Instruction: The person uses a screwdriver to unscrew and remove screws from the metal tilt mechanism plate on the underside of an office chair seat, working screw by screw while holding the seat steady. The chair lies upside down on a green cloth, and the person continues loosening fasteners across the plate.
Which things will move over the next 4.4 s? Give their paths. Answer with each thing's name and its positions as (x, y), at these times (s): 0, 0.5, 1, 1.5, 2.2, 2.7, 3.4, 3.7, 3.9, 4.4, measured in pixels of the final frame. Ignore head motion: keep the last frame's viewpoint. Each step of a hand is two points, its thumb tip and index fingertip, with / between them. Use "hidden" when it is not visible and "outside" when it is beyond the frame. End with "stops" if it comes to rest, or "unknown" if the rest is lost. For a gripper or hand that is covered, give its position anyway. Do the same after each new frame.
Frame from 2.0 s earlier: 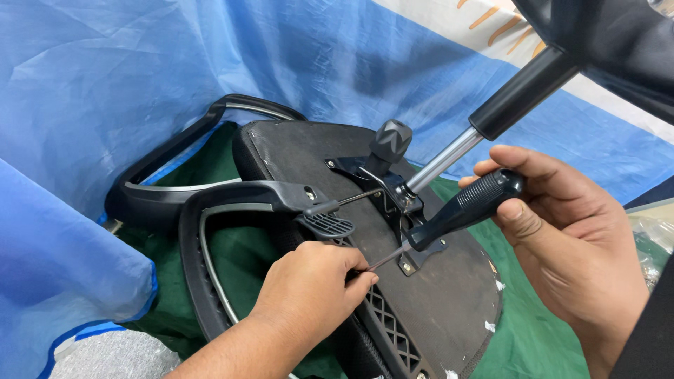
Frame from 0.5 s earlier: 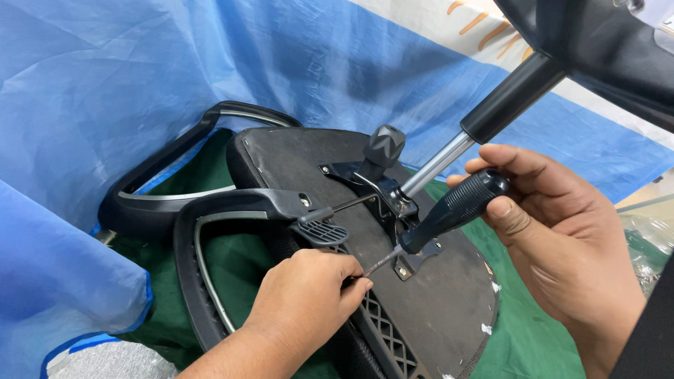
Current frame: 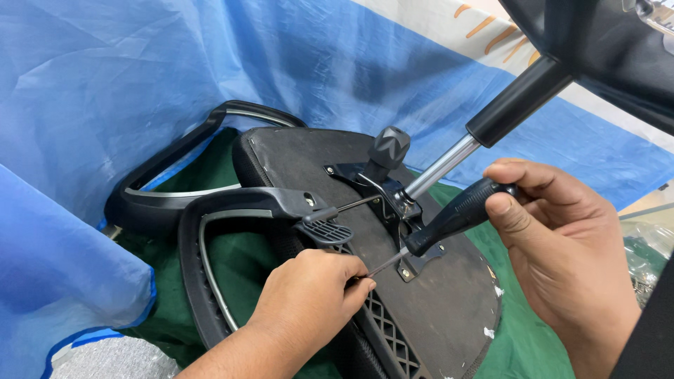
right hand: (497, 201)/(494, 169) (498, 196)/(491, 168) (512, 192)/(479, 158) (495, 199)/(482, 161) (497, 196)/(487, 155) (503, 185)/(488, 160) (496, 197)/(489, 163) (513, 195)/(479, 162) (495, 196)/(484, 166) (512, 203)/(481, 172)

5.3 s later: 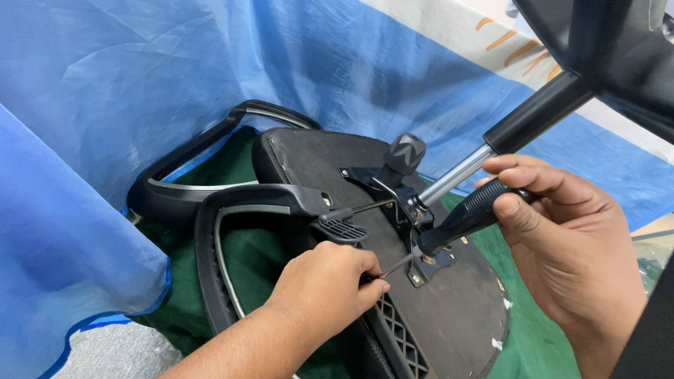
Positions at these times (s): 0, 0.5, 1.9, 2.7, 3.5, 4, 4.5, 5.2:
left hand: (384, 289)/(375, 283) (383, 286)/(376, 278) (380, 285)/(374, 279) (382, 285)/(374, 280) (381, 285)/(374, 279) (387, 295)/(359, 263) (387, 292)/(362, 261) (377, 286)/(370, 269)
right hand: (505, 199)/(504, 177) (525, 193)/(505, 160) (502, 194)/(491, 161) (514, 184)/(498, 165) (508, 189)/(496, 168) (535, 193)/(504, 160) (547, 192)/(529, 162) (534, 196)/(512, 160)

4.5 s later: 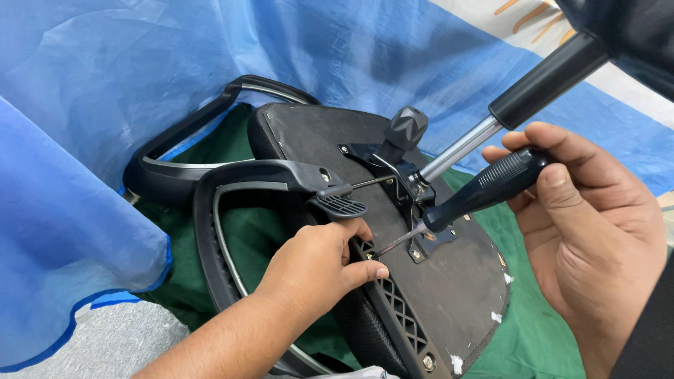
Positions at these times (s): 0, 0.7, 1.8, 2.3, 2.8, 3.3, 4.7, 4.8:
left hand: (387, 276)/(361, 245) (377, 270)/(370, 253) (379, 276)/(369, 262) (381, 279)/(370, 263) (381, 273)/(370, 253) (377, 270)/(375, 255) (375, 273)/(370, 267) (375, 272)/(369, 266)
right hand: (552, 170)/(533, 139) (538, 175)/(516, 138) (527, 174)/(512, 132) (522, 175)/(513, 149) (542, 166)/(526, 141) (546, 170)/(524, 143) (535, 173)/(516, 141) (525, 175)/(517, 144)

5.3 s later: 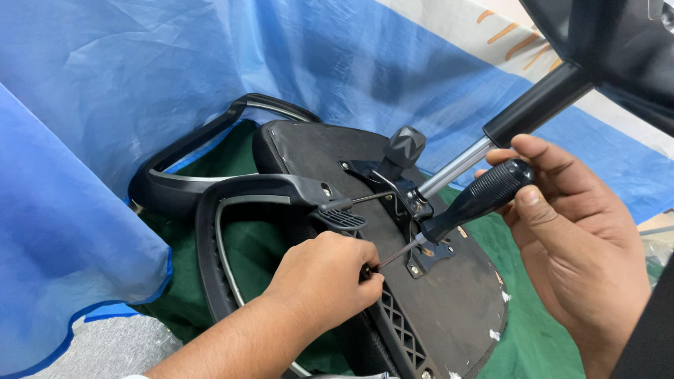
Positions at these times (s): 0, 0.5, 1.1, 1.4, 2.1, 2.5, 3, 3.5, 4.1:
black-handled screwdriver: (465, 205) (468, 214) (468, 213) (467, 204) (468, 201) (463, 204) (463, 211) (463, 209) (479, 207)
left hand: (374, 280)/(369, 275) (374, 281)/(369, 274) (377, 281)/(369, 252) (377, 277)/(366, 251) (377, 276)/(369, 259) (369, 272)/(370, 266) (366, 279)/(370, 274) (368, 278)/(370, 273) (377, 273)/(364, 277)
right hand: (524, 187)/(513, 147) (534, 187)/(519, 163) (525, 184)/(514, 158) (538, 184)/(517, 154) (531, 190)/(522, 151) (521, 199)/(512, 159) (522, 193)/(514, 165) (527, 188)/(508, 159) (535, 185)/(540, 150)

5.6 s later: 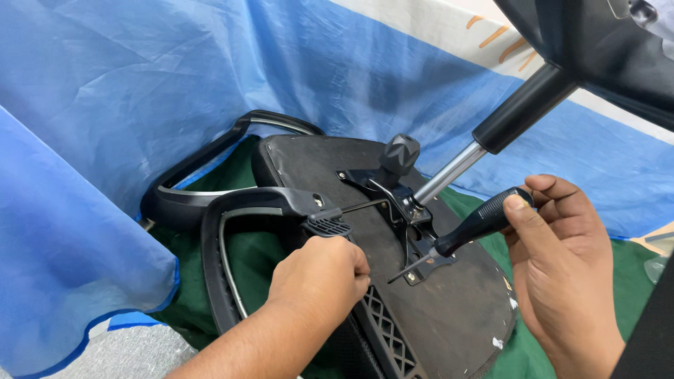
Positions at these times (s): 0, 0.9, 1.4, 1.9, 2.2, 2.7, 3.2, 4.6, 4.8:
black-handled screwdriver: (470, 228) (457, 229) (461, 221) (462, 222) (457, 226) stops
left hand: (358, 283)/(363, 278) (375, 279)/(364, 279) (376, 290)/(378, 290) (393, 282)/(376, 280) (394, 281)/(374, 286) (380, 290)/(372, 288) (378, 294)/(377, 288) (387, 291)/(366, 289) (393, 290)/(375, 291)
right hand: (520, 202)/(528, 181) (495, 200)/(496, 182) (493, 189)/(490, 175) (494, 191)/(495, 175) (490, 197)/(490, 179) stops

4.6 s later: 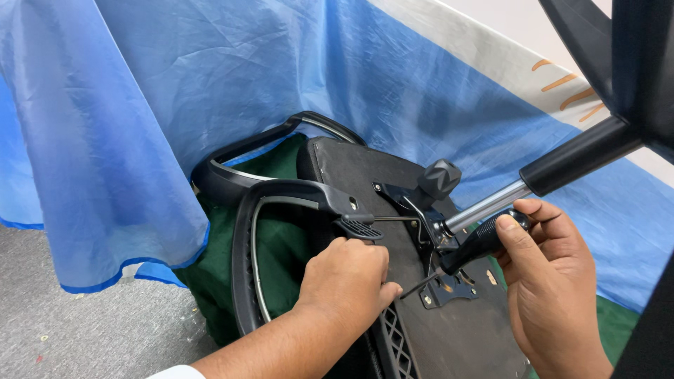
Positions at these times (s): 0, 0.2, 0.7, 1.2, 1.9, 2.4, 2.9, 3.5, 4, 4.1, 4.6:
black-handled screwdriver: (473, 245) (473, 245) (474, 246) (474, 244) (475, 244) (475, 238) (493, 243) (538, 274) (530, 275) (532, 275) (526, 296)
left hand: (396, 294)/(375, 288) (401, 294)/(383, 292) (384, 293)/(382, 288) (405, 292)/(381, 282) (410, 260)/(413, 276) (374, 262)/(389, 267) (421, 367)/(407, 336) outside/(407, 340) (427, 375)/(416, 336) (429, 373)/(420, 338) outside/(404, 337)
right hand: (511, 223)/(513, 206) (511, 222)/(515, 205) (512, 222)/(515, 205) (510, 220)/(514, 203) (498, 229)/(517, 203) (500, 222)/(512, 192) (518, 230)/(533, 197) (574, 261)/(592, 220) (563, 263)/(582, 227) (564, 263)/(582, 222) (552, 281)/(564, 236)

